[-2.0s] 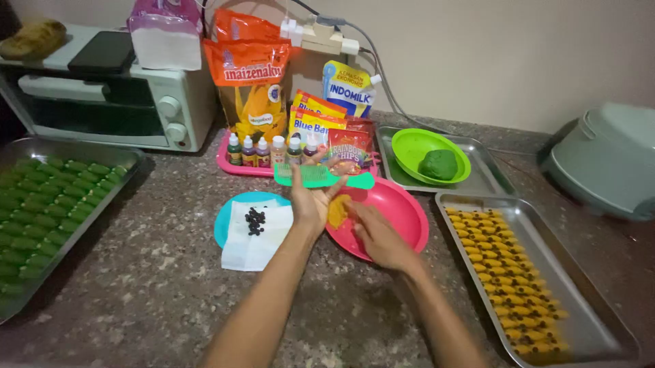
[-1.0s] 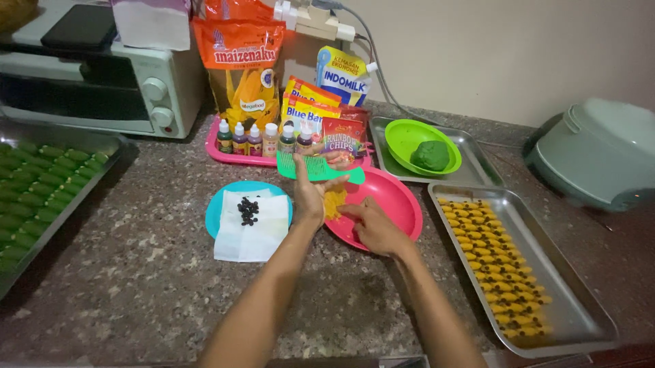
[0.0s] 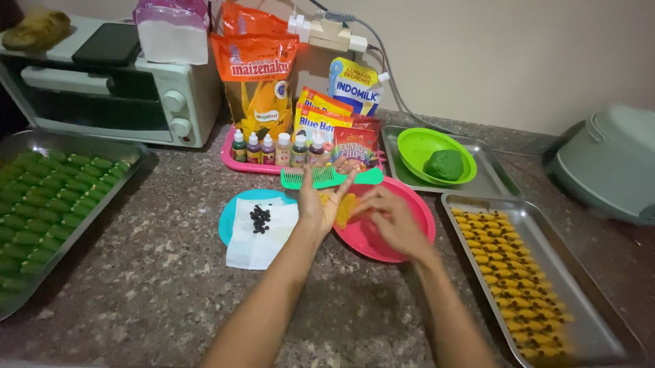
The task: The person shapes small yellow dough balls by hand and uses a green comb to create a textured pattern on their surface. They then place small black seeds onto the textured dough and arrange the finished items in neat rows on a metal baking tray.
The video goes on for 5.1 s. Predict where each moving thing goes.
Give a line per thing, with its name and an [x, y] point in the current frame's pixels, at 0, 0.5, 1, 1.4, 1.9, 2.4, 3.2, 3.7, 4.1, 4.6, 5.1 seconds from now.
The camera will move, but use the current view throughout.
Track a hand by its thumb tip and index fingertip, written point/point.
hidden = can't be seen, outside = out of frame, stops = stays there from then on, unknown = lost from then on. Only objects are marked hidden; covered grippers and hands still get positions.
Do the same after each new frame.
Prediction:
green plastic comb: [331, 179] [332, 178] [330, 178] [333, 180] [332, 174] [332, 179] [337, 181] [335, 181] [343, 182] [355, 187] [414, 218]
left hand: [304, 165]/[324, 162] [306, 166]/[327, 161] [305, 162]/[328, 157] [307, 163]/[331, 157] [304, 159]/[329, 148] [308, 165]/[330, 158] [313, 162]/[335, 153] [313, 164]/[334, 155] [319, 165]/[344, 156] [355, 176]/[373, 170] [354, 174]/[395, 167]
right hand: [371, 220]/[350, 216] [372, 226]/[354, 202] [373, 229]/[353, 216] [370, 225]/[348, 197] [352, 219]/[328, 208] [368, 233]/[354, 222] [358, 212]/[351, 197] [363, 239]/[358, 242] [346, 210]/[331, 202] [373, 172]/[370, 138] [375, 175]/[381, 136]

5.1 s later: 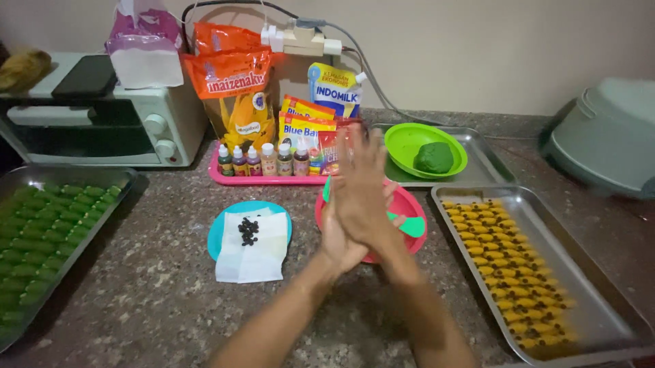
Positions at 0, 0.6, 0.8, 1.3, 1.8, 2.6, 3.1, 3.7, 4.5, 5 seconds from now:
green plastic comb: [394, 218] [345, 195] [331, 189] [322, 191] [322, 190] [321, 189] [338, 193] [341, 199] [348, 199] [347, 207]
small yellow dough piece: hidden [335, 219] [321, 211] [316, 209] [315, 208] [312, 208] [336, 215] [352, 220] [353, 227] [354, 231]
left hand: [330, 179]/[371, 168] [301, 181]/[342, 167] [290, 174]/[326, 158] [287, 175]/[317, 161] [288, 174]/[318, 162] [285, 175]/[317, 163] [319, 176]/[344, 170] [318, 173]/[357, 161] [302, 191]/[322, 161] [325, 187]/[359, 174]
right hand: [352, 178]/[354, 139] [365, 166]/[355, 146] [364, 218]/[357, 223] [357, 227]/[343, 207] [366, 231]/[342, 224] [321, 227]/[308, 212] [346, 183]/[337, 167] [351, 173]/[354, 138] [343, 179]/[343, 139] [356, 173]/[352, 142]

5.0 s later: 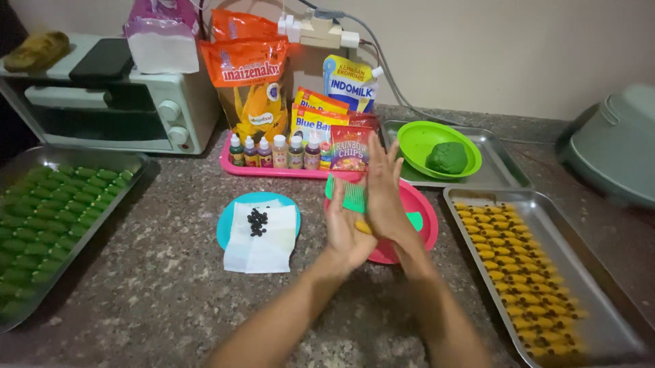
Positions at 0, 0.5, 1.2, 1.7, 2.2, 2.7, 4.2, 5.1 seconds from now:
green plastic comb: [358, 201] [348, 199] [363, 211] [388, 221] [353, 199] [362, 205] [364, 204] [220, 181]
small yellow dough piece: [363, 226] [354, 224] [379, 219] [396, 215] [357, 189] hidden [366, 193] [201, 172]
left hand: [337, 180]/[372, 169] [327, 172]/[373, 164] [352, 177]/[393, 168] [383, 200]/[408, 197] [341, 170]/[363, 181] [362, 179]/[402, 180] [354, 183]/[380, 182] [183, 164]/[215, 153]
right hand: [369, 168]/[366, 135] [377, 165]/[368, 132] [373, 166]/[373, 132] [420, 149]/[418, 126] [352, 200]/[356, 156] [372, 171]/[372, 141] [370, 206]/[374, 190] [272, 223]/[264, 220]

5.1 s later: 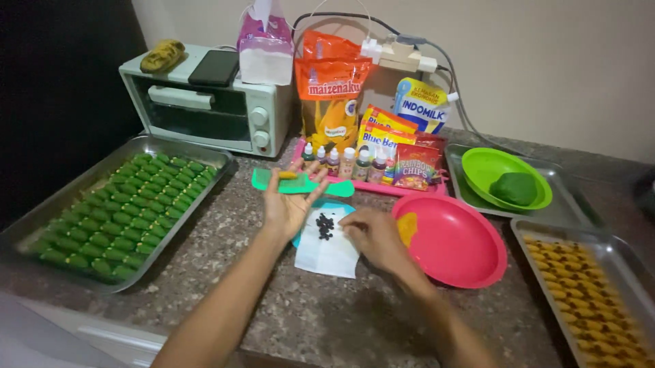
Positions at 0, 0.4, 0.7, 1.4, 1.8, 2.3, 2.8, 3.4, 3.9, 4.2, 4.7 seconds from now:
green plastic comb: [302, 185] [310, 189] [311, 191] [333, 203] [344, 215] [342, 218] [309, 183] [303, 182] [323, 195] [348, 236] [349, 241]
small yellow dough piece: [288, 175] [298, 179] [300, 178] [329, 192] [342, 200] [347, 206] [296, 171] [290, 171] [315, 179] [348, 212] [352, 219]
left hand: [274, 166]/[301, 159] [283, 169]/[311, 163] [287, 169]/[315, 164] [317, 180]/[344, 179] [336, 192]/[357, 201] [337, 195]/[363, 209] [280, 161]/[309, 157] [275, 164]/[303, 156] [303, 167]/[334, 168] [346, 194]/[374, 213] [352, 203]/[376, 218]
right hand: [348, 231]/[341, 226] [334, 236]/[329, 234] [333, 236]/[332, 236] [340, 206]/[340, 202] [336, 206]/[339, 203] [339, 205]/[338, 197] [337, 218]/[333, 213] [325, 240]/[327, 240] [343, 210]/[343, 206] [354, 207]/[356, 202] [349, 217]/[351, 207]

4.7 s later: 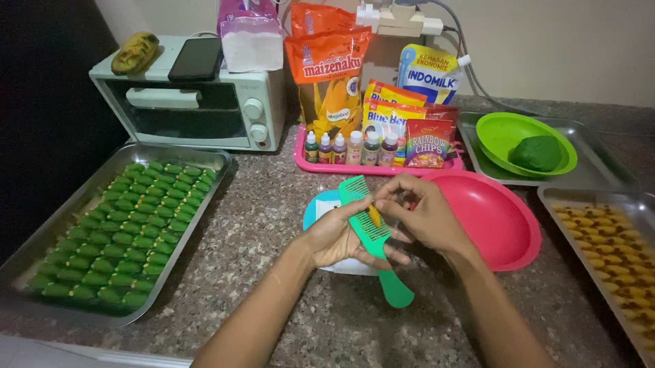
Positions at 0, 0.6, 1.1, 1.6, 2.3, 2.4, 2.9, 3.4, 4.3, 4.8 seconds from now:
green plastic comb: [375, 239] [373, 232] [367, 217] [450, 265] [553, 314] [549, 315] [551, 316] [555, 320] [413, 180] [412, 181]
small yellow dough piece: [375, 215] [371, 204] [367, 196] [503, 208] outside outside outside outside hidden hidden
small black seed: hidden hidden [361, 194] [496, 203] outside outside outside outside hidden hidden
left hand: [373, 197]/[401, 210] [361, 186]/[392, 201] [349, 177]/[385, 188] [433, 218]/[471, 232] [533, 256]/[573, 288] [532, 259]/[569, 289] [531, 261]/[573, 291] [534, 262]/[581, 296] [376, 163]/[405, 156] [393, 167]/[409, 156]
right hand: [372, 213]/[373, 201] [362, 208]/[367, 196] [367, 207]/[367, 193] [508, 214]/[503, 207] outside outside outside outside [466, 217]/[460, 200] [448, 217]/[430, 199]

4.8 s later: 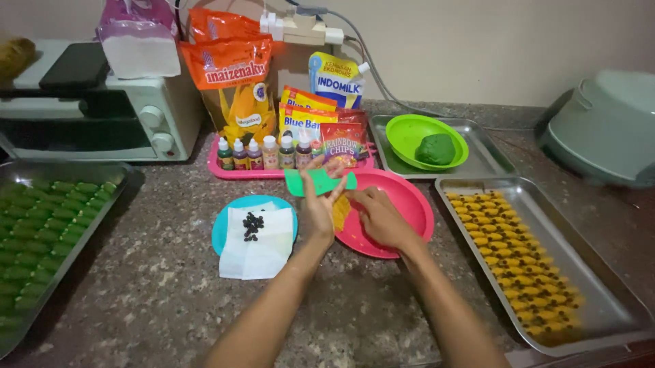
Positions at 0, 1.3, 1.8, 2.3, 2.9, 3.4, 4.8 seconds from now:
green plastic comb: [321, 183] [313, 185] [314, 183] [318, 184] [316, 187] [317, 185] [342, 202]
small yellow dough piece: hidden hidden [311, 204] [314, 204] [314, 206] [312, 205] [350, 225]
left hand: [300, 171]/[317, 159] [284, 174]/[309, 162] [288, 167]/[315, 163] [291, 173]/[312, 164] [289, 173]/[313, 164] [289, 172]/[310, 163] [332, 178]/[372, 168]
right hand: [361, 214]/[344, 199] [367, 212]/[345, 196] [347, 229]/[323, 226] [368, 223]/[350, 201] [372, 225]/[350, 219] [364, 218]/[335, 197] [342, 175]/[346, 136]

